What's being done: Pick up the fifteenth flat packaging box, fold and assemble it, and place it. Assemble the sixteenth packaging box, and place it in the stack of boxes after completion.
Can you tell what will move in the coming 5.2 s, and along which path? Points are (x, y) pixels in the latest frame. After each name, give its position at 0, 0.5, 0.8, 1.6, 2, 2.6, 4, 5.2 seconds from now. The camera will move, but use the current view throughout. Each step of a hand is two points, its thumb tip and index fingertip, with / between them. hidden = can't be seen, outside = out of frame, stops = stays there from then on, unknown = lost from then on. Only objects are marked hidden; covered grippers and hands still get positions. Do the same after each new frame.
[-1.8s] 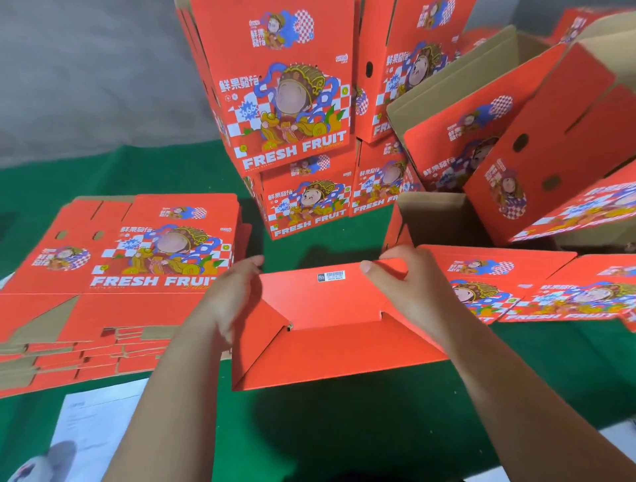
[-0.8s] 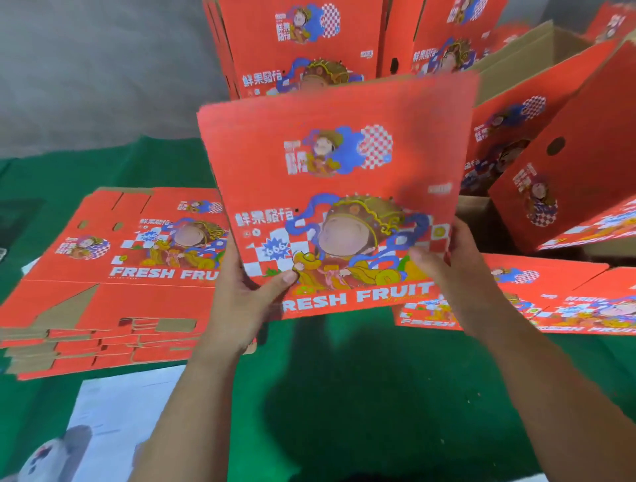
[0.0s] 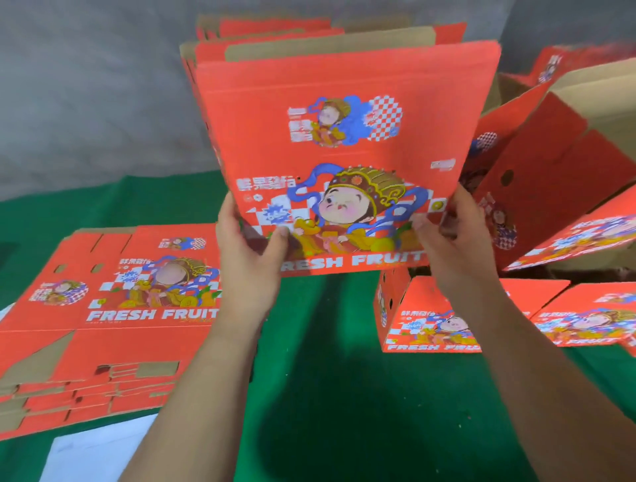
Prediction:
red fresh fruit cardboard box: (346, 164) (472, 154) (492, 158) (446, 165) stops
red fresh fruit cardboard box: (114, 298) (114, 298) (114, 298) (121, 298) (162, 314) (289, 308) (291, 295) (294, 285)
left hand: (283, 231)/(242, 193) (401, 263)/(387, 204) (377, 250)/(387, 223) (225, 345)/(221, 314) (288, 343)/(299, 323) (197, 332)/(190, 340) (266, 303)/(244, 260) (266, 348)/(266, 323)
right hand: (416, 218)/(428, 182) (398, 254)/(440, 209) (402, 262)/(409, 234) (321, 315)/(317, 291) (298, 317)/(299, 317) (377, 312)/(374, 307) (325, 304)/(337, 271) (284, 357)/(298, 308)

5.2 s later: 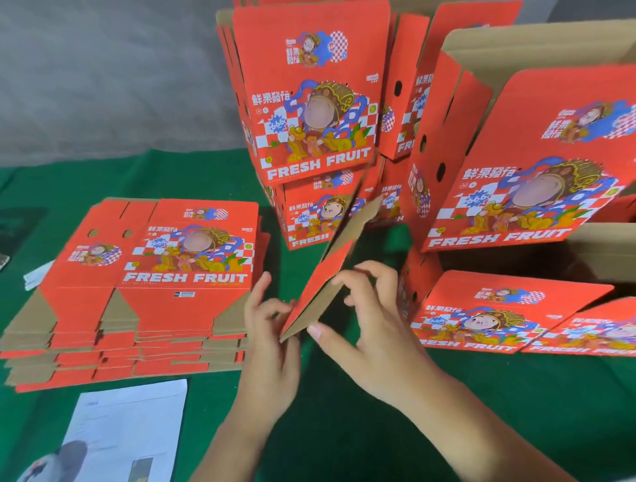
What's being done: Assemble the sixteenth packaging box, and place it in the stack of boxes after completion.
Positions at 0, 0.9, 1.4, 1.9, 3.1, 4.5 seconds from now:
red fresh fruit cardboard box: (333, 263) (335, 257) (326, 274) (316, 278) (332, 296) (332, 315)
left hand: (290, 326)/(294, 302) (285, 314)/(285, 303) (256, 295)/(268, 287) (255, 284)/(255, 307) (270, 307)/(273, 289) (260, 256)/(251, 253)
right hand: (312, 336)/(329, 289) (305, 302)/(323, 301) (402, 263)/(400, 245) (389, 257)/(390, 234) (337, 295)/(348, 229) (366, 261)/(395, 240)

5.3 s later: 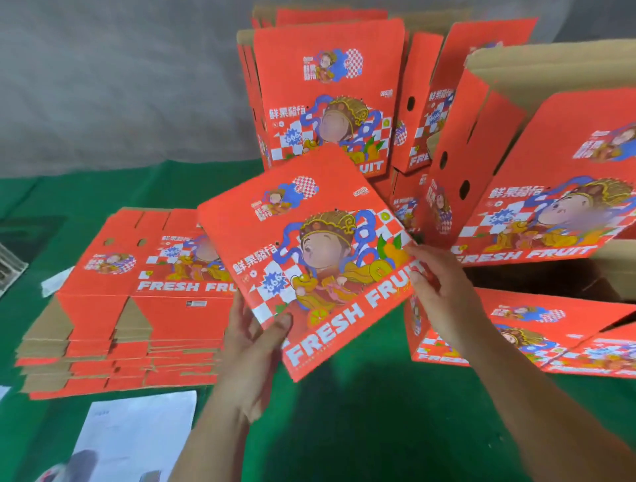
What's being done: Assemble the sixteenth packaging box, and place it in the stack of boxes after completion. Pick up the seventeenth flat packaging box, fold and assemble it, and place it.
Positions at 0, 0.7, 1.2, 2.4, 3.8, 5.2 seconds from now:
red fresh fruit cardboard box: (316, 258) (351, 259) (345, 225) (322, 193) (366, 206) (366, 206)
red fresh fruit cardboard box: (149, 278) (149, 278) (149, 278) (149, 278) (292, 310) (349, 306)
left hand: (292, 318)/(261, 284) (326, 286)/(306, 262) (345, 248)/(327, 246) (314, 240)/(300, 210) (189, 348)/(170, 352) (251, 303)/(250, 322)
right hand: (412, 277)/(407, 249) (360, 299)/(377, 271) (367, 258)/(368, 236) (333, 225)/(338, 209) (365, 276)/(359, 276) (444, 315)/(432, 241)

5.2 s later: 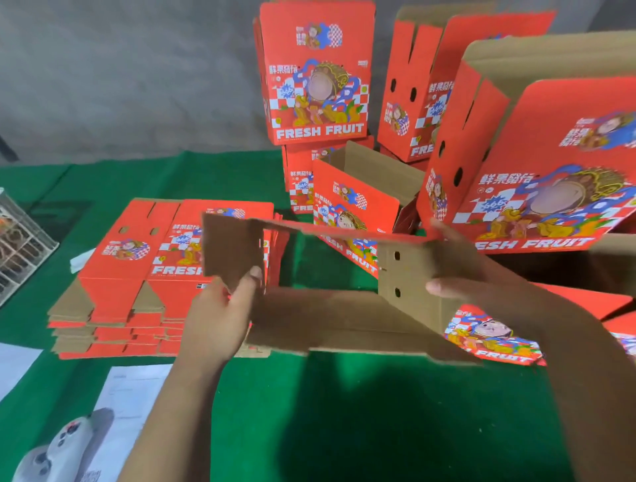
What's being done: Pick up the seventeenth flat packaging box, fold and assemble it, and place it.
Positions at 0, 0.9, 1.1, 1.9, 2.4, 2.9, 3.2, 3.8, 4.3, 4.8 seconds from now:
red fresh fruit cardboard box: (348, 288) (343, 306) (345, 305) (341, 307) (340, 305) (336, 307) (337, 312) (339, 315) (337, 283) (316, 228)
left hand: (252, 272)/(252, 293) (248, 267)/(193, 258) (250, 271)/(193, 250) (284, 273)/(255, 233) (292, 290)/(296, 264) (300, 271)/(296, 225) (298, 259)/(287, 238) (321, 279)/(292, 251) (250, 258)/(250, 248) (268, 252)/(267, 248)
right hand: (427, 288)/(423, 222) (423, 271)/(421, 261) (440, 268)/(461, 230) (378, 288)/(374, 242) (341, 289)/(357, 238) (379, 283)/(420, 234) (382, 291)/(387, 270) (350, 281)/(387, 238) (401, 221)/(421, 213) (386, 217)/(400, 202)

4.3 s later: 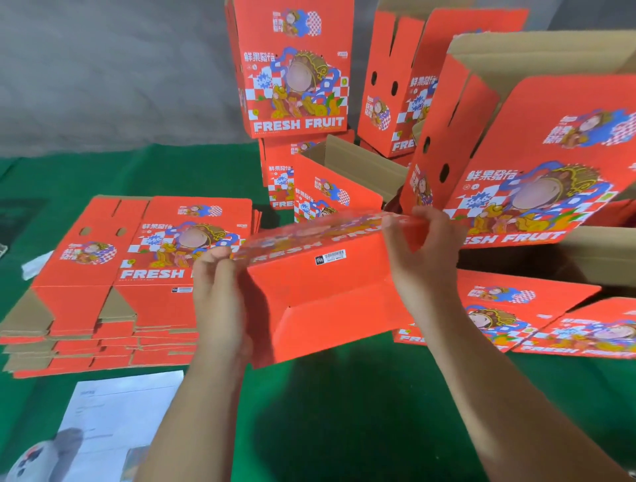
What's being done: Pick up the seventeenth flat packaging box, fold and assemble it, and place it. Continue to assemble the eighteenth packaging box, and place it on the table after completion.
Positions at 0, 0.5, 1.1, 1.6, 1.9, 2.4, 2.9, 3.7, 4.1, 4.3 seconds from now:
red fresh fruit cardboard box: (323, 283) (299, 225) (319, 77) (367, 108) (365, 94) (377, 98) (373, 108) stops
red fresh fruit cardboard box: (134, 266) (134, 266) (134, 266) (134, 266) (134, 266) (134, 266) (134, 266) (193, 263) (270, 277) (277, 280)
left hand: (232, 261)/(232, 250) (251, 254)/(250, 249) (286, 156)/(256, 126) (335, 162)/(332, 126) (355, 161)/(352, 122) (367, 175)/(374, 171) (306, 204)/(311, 189) (285, 296)/(296, 269) (181, 309)/(178, 314) (173, 323)/(176, 326)
right hand: (391, 219)/(409, 210) (374, 215)/(387, 199) (363, 146)/(412, 102) (360, 175)/(398, 158) (366, 165)/(397, 126) (366, 184)/(387, 149) (312, 215)/(312, 198) (282, 278)/(275, 283) (345, 277)/(338, 262) (349, 260)/(346, 258)

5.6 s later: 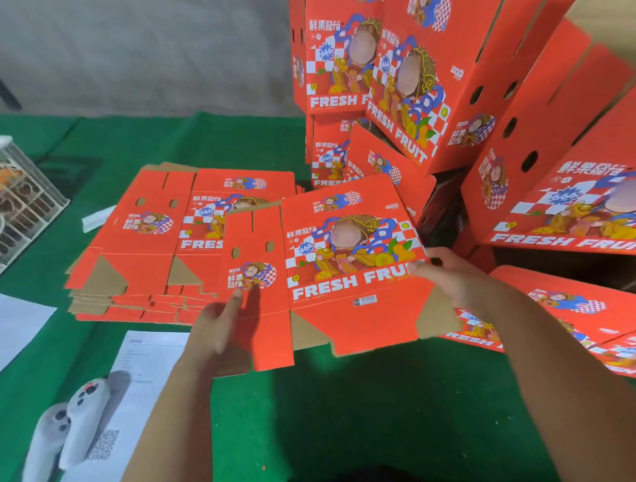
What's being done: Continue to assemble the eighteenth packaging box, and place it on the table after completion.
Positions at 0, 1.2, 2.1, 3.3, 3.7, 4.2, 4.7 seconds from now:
red fresh fruit cardboard box: (328, 273) (341, 264) (340, 232) (366, 257) (402, 229) (399, 286) (375, 273)
left hand: (243, 288)/(245, 313) (319, 374)/(293, 288) (281, 263)/(288, 248) (283, 239)/(286, 268) (307, 201)/(306, 182) (309, 246)/(306, 234) (278, 236)/(223, 212)
right hand: (405, 265)/(413, 257) (406, 245)/(404, 245) (427, 269)/(425, 239) (441, 199)/(472, 204) (464, 183)/(494, 190) (460, 223)/(455, 215) (491, 208)/(480, 218)

